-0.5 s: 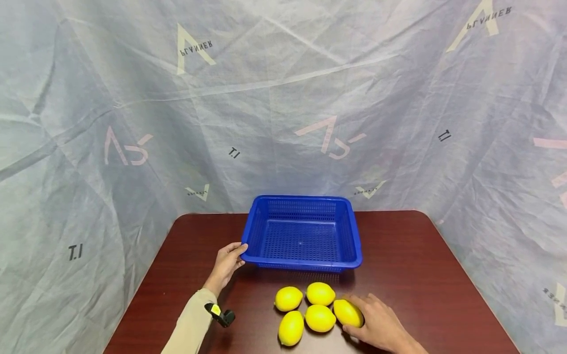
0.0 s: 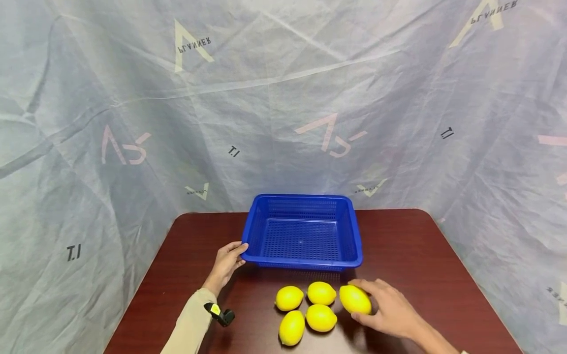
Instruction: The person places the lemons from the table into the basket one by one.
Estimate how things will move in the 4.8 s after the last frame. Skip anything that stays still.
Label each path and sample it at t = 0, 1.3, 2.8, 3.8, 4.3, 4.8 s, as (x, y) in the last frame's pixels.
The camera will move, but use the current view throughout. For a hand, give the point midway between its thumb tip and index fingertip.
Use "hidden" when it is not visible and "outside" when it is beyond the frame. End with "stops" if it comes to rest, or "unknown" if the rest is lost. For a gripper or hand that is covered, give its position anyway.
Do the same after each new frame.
yellow lemon: (355, 300) (325, 213) (324, 221) stops
right hand: (350, 299) (325, 215) (320, 216) (334, 273) (321, 313) (315, 320)

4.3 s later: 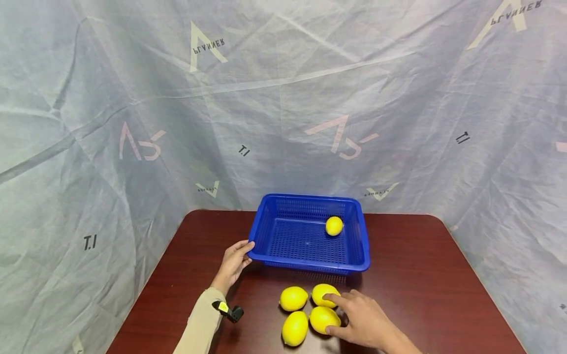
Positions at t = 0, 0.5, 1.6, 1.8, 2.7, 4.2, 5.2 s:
yellow lemon: (325, 320) (325, 319) (325, 319) (325, 317) (327, 237) (313, 223) (311, 228)
right hand: (325, 316) (319, 322) (321, 322) (320, 319) (323, 240) (312, 224) (311, 219)

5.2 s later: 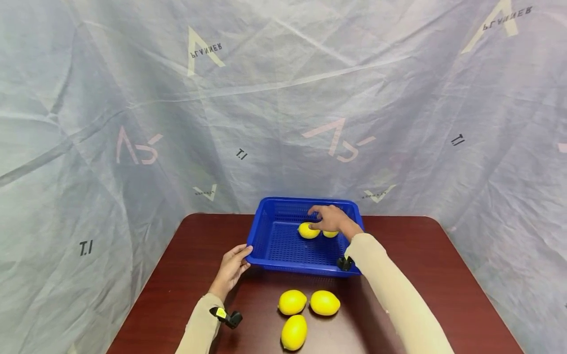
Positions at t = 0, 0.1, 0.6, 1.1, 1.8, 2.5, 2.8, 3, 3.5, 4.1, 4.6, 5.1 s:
yellow lemon: (324, 303) (324, 303) (324, 303) (324, 303) (324, 303) (325, 303) (325, 303) (325, 303) (325, 302) (324, 281) (309, 235) (297, 221)
right hand: (310, 221) (311, 219) (323, 227) (330, 267) (329, 299) (320, 301) (319, 303) (319, 303) (319, 302) (318, 281) (305, 235) (293, 221)

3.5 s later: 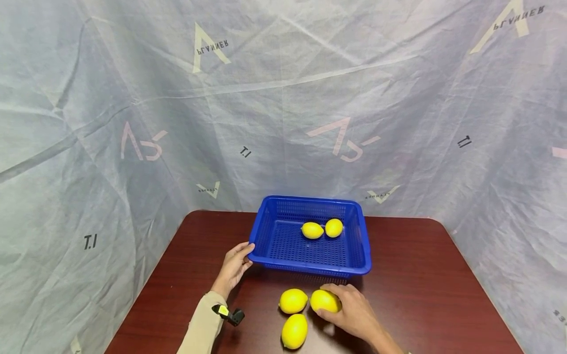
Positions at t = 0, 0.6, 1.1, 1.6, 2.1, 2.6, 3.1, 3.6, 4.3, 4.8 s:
yellow lemon: (325, 302) (325, 281) (311, 235) (299, 220) (295, 218) (292, 225) (290, 229) stops
right hand: (320, 302) (319, 281) (307, 235) (295, 220) (292, 218) (289, 223) (288, 227) (290, 219) (299, 236) (300, 294)

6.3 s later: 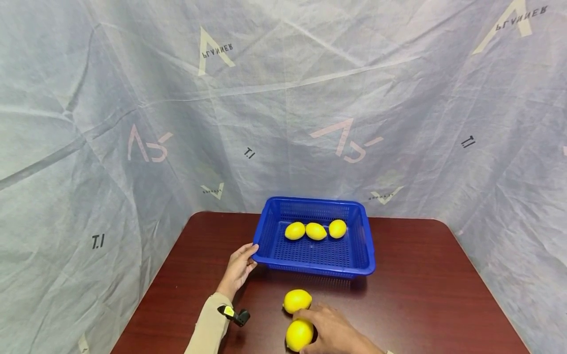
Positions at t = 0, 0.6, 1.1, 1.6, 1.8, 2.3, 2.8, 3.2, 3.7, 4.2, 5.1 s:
yellow lemon: (299, 335) (303, 322) (310, 278) (311, 245) (309, 239) (306, 235) (304, 238) (301, 243) (305, 251) stops
right hand: (296, 338) (301, 327) (308, 283) (310, 246) (308, 240) (305, 234) (302, 238) (300, 242) (302, 243) (305, 235) (304, 286)

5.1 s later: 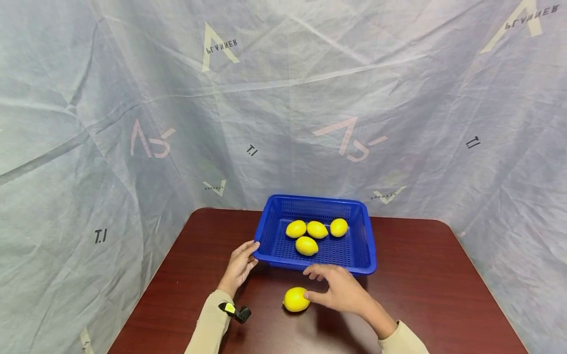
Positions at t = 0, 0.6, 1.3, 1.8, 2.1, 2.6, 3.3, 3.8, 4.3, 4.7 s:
yellow lemon: (297, 300) (297, 300) (297, 300) (298, 297) (302, 290) (324, 262) (335, 235) (336, 234) (336, 238) (336, 242)
right hand: (305, 285) (298, 297) (294, 302) (295, 300) (299, 294) (320, 264) (332, 236) (334, 233) (334, 239) (333, 242)

